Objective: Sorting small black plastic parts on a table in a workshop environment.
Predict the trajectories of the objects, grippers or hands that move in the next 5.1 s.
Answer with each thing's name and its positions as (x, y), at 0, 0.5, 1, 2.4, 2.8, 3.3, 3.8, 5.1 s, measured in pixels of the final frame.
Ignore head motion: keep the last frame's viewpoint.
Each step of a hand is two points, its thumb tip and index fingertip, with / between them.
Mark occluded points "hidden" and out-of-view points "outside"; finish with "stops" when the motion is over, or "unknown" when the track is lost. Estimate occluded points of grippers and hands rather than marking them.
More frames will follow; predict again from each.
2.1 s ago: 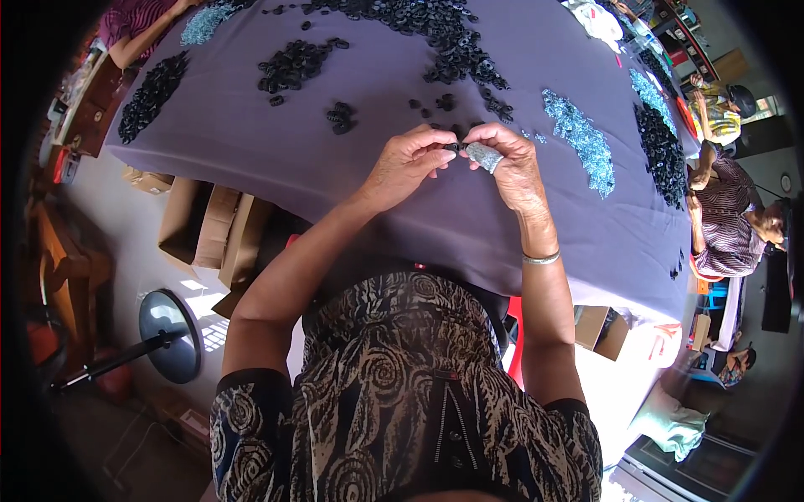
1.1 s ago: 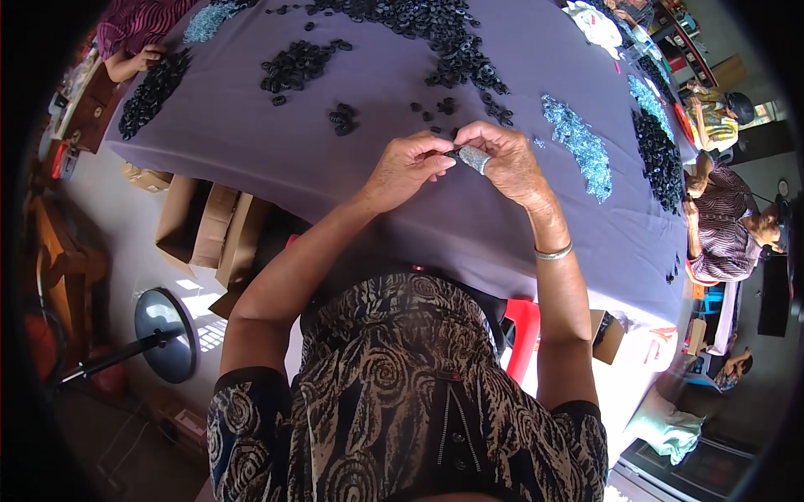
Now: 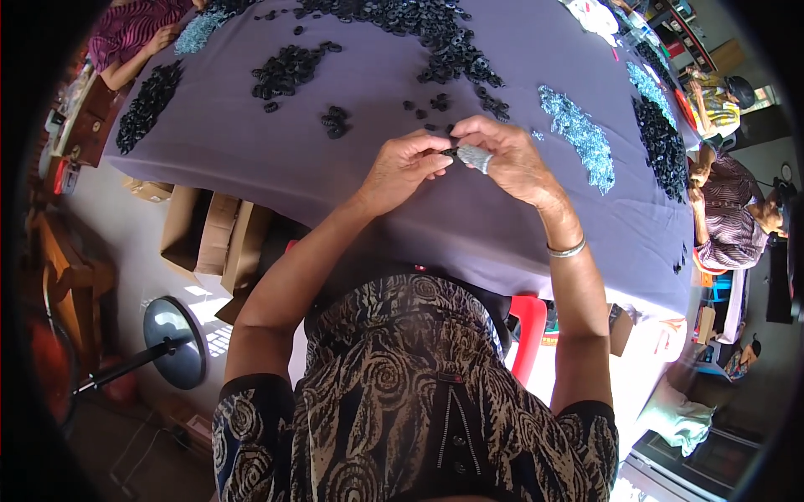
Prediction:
small black plastic clip: (451, 152) (466, 155) (471, 152) hidden hidden hidden hidden hidden
small black plastic clip: hidden hidden hidden (420, 139) (420, 140) (421, 141) (421, 140) (442, 146)
left hand: (448, 161)/(454, 151) (460, 164)/(464, 151) (465, 161)/(470, 150) (406, 141)/(413, 132) (406, 141)/(414, 132) (407, 141)/(415, 132) (407, 140)/(414, 133) (441, 158)/(442, 134)
right hand: (468, 152)/(457, 140) (475, 143)/(463, 168) (490, 139)/(466, 174) (480, 121)/(471, 106) (444, 111)/(434, 97) (506, 112)/(508, 97) (466, 115)/(459, 102) (454, 155)/(451, 140)

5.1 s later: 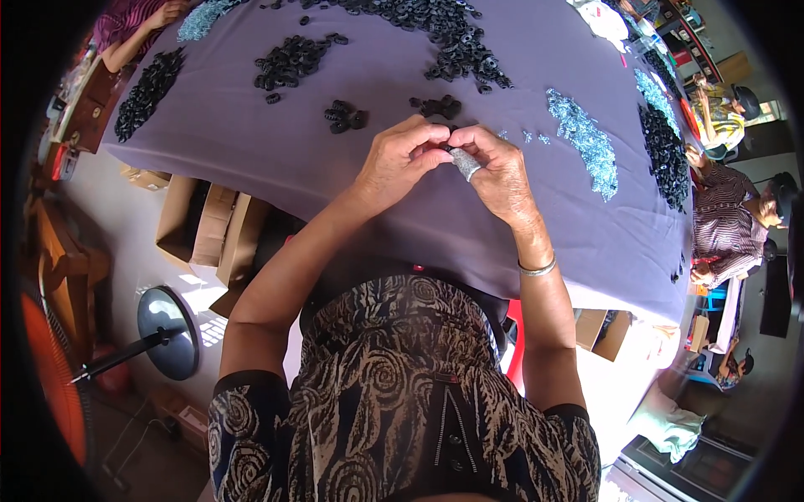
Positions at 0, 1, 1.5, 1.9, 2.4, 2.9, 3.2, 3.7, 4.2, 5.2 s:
small black plastic clip: (446, 147) (450, 154) (452, 157) (456, 160) (454, 157) (451, 154) (453, 152) (450, 156) (454, 160) (436, 136)
left hand: (444, 159)/(447, 134) (449, 163)/(454, 151) (451, 161)/(457, 153) (456, 168)/(460, 156) (453, 165)/(458, 153) (449, 160)/(456, 150) (451, 160)/(455, 149) (449, 165)/(453, 153) (451, 166)/(455, 158) (436, 143)/(440, 131)
right hand: (458, 156)/(456, 141) (518, 154)/(521, 145) (478, 157)/(480, 150) (479, 164)/(472, 151) (480, 156)/(475, 134) (493, 154)/(492, 146) (484, 150)/(481, 142) (684, 431)/outside (649, 444)/(585, 462) (342, 382)/(318, 364)

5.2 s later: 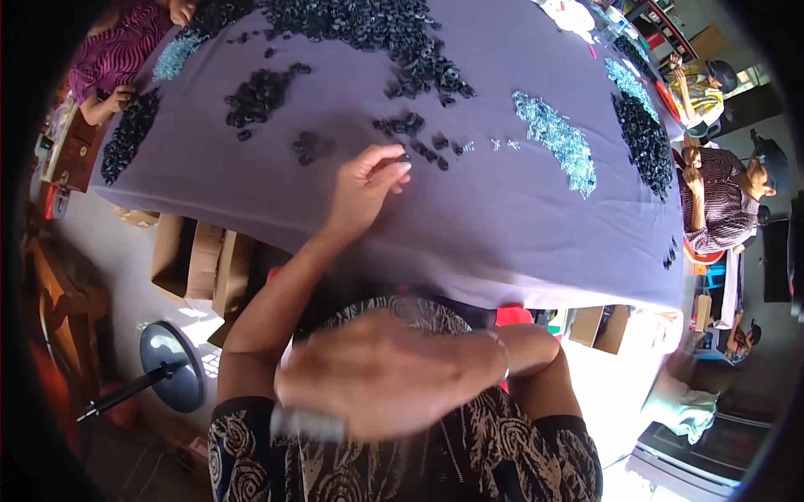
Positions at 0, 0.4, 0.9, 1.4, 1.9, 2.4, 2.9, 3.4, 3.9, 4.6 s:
small black plastic clip: (403, 158) (408, 164) (409, 166) (410, 166) (412, 167) (416, 170) (416, 173) (414, 169) stops
left hand: (404, 166)/(407, 153) (409, 172)/(412, 160) (410, 174)/(414, 162) (411, 174)/(415, 162) (413, 177)/(418, 162) (417, 179)/(422, 166) (419, 183)/(421, 172) (417, 177)/(421, 168) (409, 167)/(414, 157) (412, 172)/(416, 161)
right hand: (323, 407)/(297, 392) (495, 156)/(490, 147) (479, 155)/(477, 151) (474, 157)/(473, 151) (455, 161)/(457, 154) (430, 168)/(427, 163) (430, 170)/(425, 167) (473, 150)/(469, 150) (477, 151)/(469, 142) (467, 160)/(464, 153)

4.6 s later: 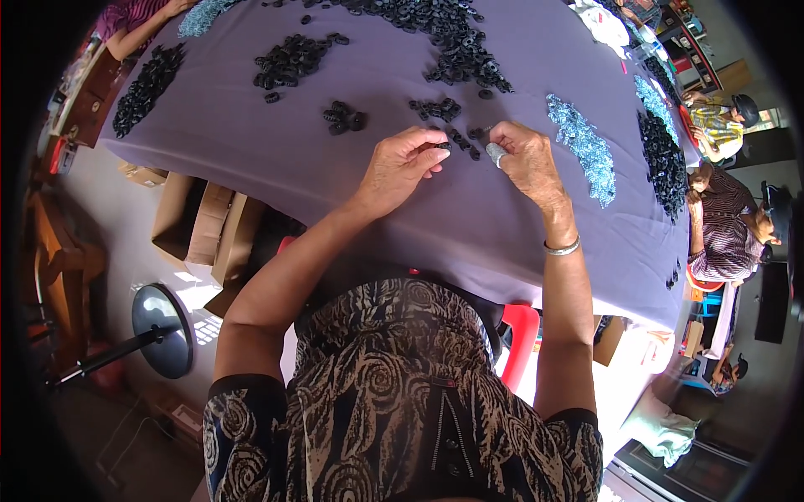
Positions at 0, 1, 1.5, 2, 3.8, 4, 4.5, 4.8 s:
left hand: (444, 154)/(449, 144) (450, 160)/(456, 149) (448, 161)/(454, 150) (444, 159)/(450, 150) (375, 121)/(383, 108) (358, 113)/(364, 98) (419, 133)/(419, 120) (426, 134)/(420, 126)
right hand: (497, 150)/(496, 143) (467, 149)/(460, 143) (461, 152)/(459, 147) (460, 155)/(453, 152) (536, 154)/(536, 156) (524, 154)/(525, 148) (468, 111)/(459, 95) (470, 116)/(465, 101)

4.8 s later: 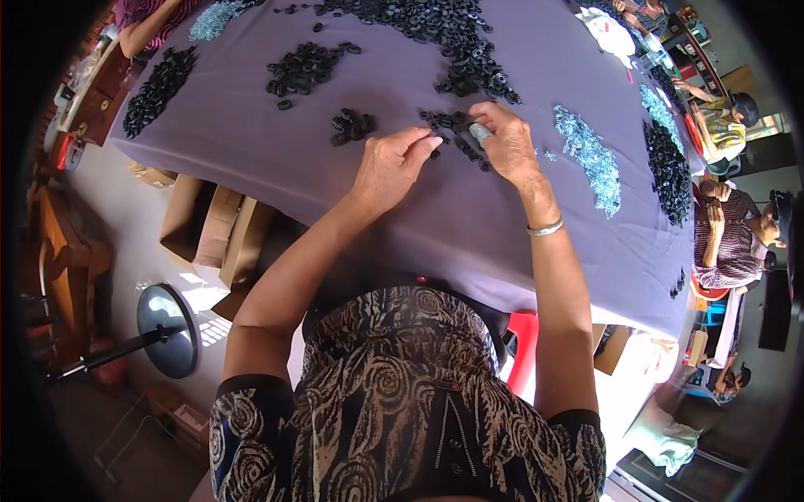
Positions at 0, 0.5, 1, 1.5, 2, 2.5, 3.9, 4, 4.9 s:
small black plastic clip: (435, 152) (461, 155) (448, 150) (448, 152) (445, 149) (452, 157) (464, 173) (463, 171) (444, 145)
left hand: (436, 145)/(430, 137) (461, 164)/(464, 138) (444, 155)/(450, 145) (446, 155)/(456, 149) (442, 151)/(449, 141) (452, 165)/(458, 157) (461, 178)/(468, 168) (460, 177)/(467, 168) (442, 152)/(447, 139)
right hand: (479, 127)/(474, 112) (472, 157)/(471, 136) (544, 140)/(523, 155) (570, 153)/(558, 183) (513, 165)/(512, 154) (524, 175)/(523, 164) (481, 178)/(481, 166) (482, 176)/(481, 164) (507, 166)/(504, 154)

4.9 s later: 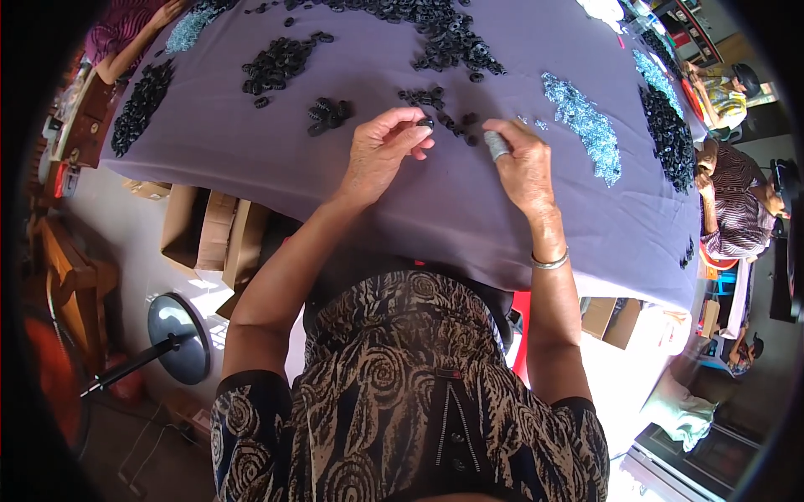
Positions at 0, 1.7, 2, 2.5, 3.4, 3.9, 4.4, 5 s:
small black plastic clip: (426, 123) hidden (436, 133) (448, 146) (447, 150) (450, 149) (456, 144) (461, 149)
small black plastic piece: (471, 141) (471, 141) (477, 147) (466, 144) (453, 150) (455, 150) stops
right hand: (495, 138)/(491, 126) (497, 143)/(491, 132) (487, 148)/(482, 137) (476, 147)/(469, 138) (461, 153)/(455, 145) (465, 151)/(461, 139) (484, 128)/(464, 152) (479, 138)/(463, 156)

